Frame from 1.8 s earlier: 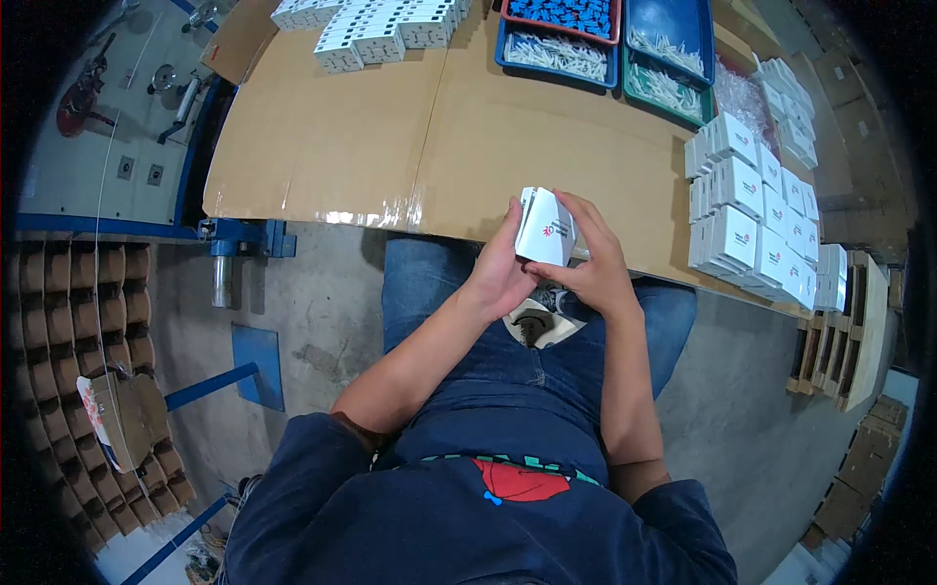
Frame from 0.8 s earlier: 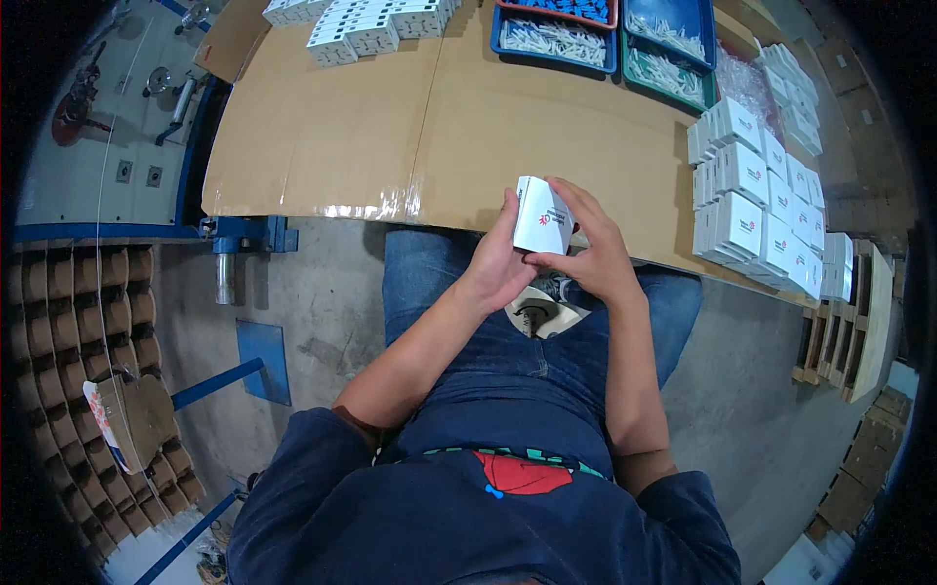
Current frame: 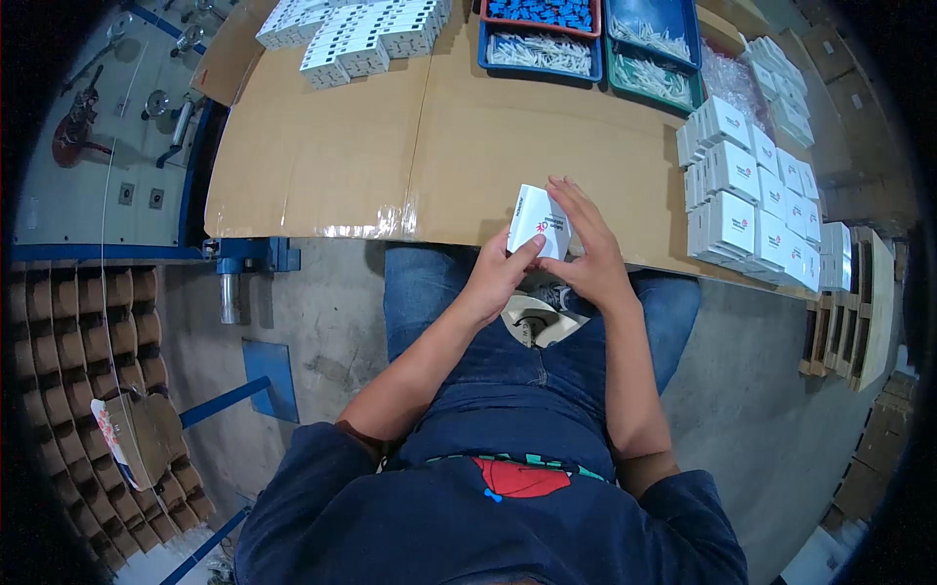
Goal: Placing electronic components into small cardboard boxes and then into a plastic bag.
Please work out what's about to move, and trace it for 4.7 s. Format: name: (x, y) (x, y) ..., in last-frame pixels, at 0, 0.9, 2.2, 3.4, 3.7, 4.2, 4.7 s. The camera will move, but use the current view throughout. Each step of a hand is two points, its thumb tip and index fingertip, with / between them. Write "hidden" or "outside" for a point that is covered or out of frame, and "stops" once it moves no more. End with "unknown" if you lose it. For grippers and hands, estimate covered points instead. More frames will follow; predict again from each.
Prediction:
white plastic cover with red logo: (542, 224) (547, 228) (569, 226) (553, 234) stops
white plastic socket box base: (518, 214) (534, 226) (530, 229) (531, 221) stops
left hand: (539, 235)/(545, 225) (513, 214)/(554, 216) (505, 211)/(541, 199) (519, 214)/(553, 212) (516, 215)/(551, 214) (528, 228)/(551, 221) (540, 235)/(545, 222)
right hand: (544, 259)/(551, 188) (537, 264)/(555, 197) (544, 242)/(567, 185) (527, 267)/(556, 192) (527, 266)/(552, 191) (531, 267)/(548, 191) (535, 256)/(561, 183)

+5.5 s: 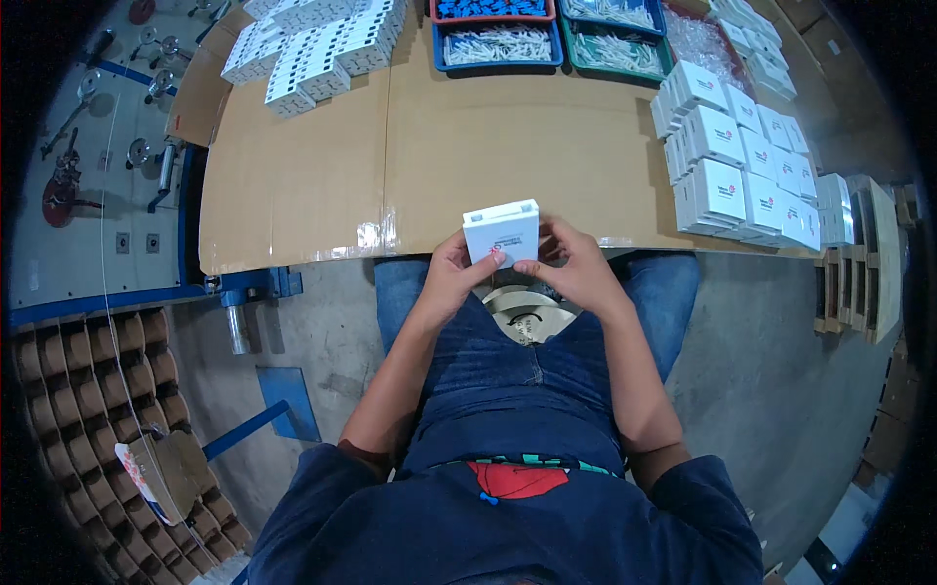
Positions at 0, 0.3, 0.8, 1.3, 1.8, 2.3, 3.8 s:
white plastic cover with red logo: (502, 238) (511, 238) (533, 227) (517, 236) (515, 236) (515, 234) (510, 249)
white plastic socket box base: (501, 215) (501, 221) (501, 230) (496, 225) (496, 225) (494, 222) (510, 259)
left hand: (501, 256)/(500, 230) (508, 244)/(512, 226) (475, 219)/(522, 212) (479, 221)/(521, 216) (481, 222)/(520, 218) (492, 230)/(515, 222) (506, 275)/(516, 240)
right hand: (523, 269)/(530, 226) (513, 276)/(517, 196) (522, 267)/(540, 191) (511, 274)/(524, 198) (511, 274)/(521, 200) (512, 273)/(519, 200) (524, 274)/(516, 230)

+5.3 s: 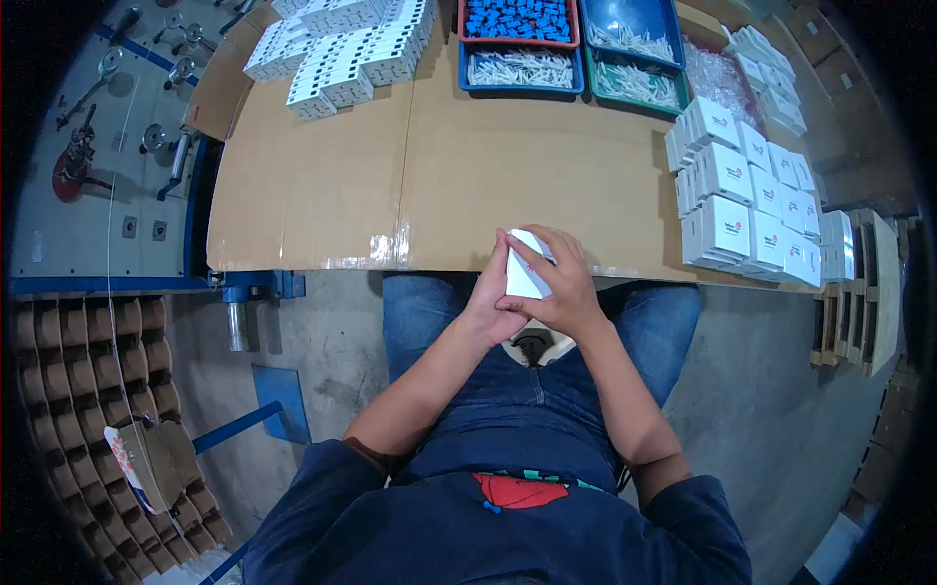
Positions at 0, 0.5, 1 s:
white plastic cover with red logo: (529, 265) (542, 261) (575, 256)
right hand: (502, 305)/(516, 236) (510, 298)/(525, 239) (529, 292)/(556, 231)

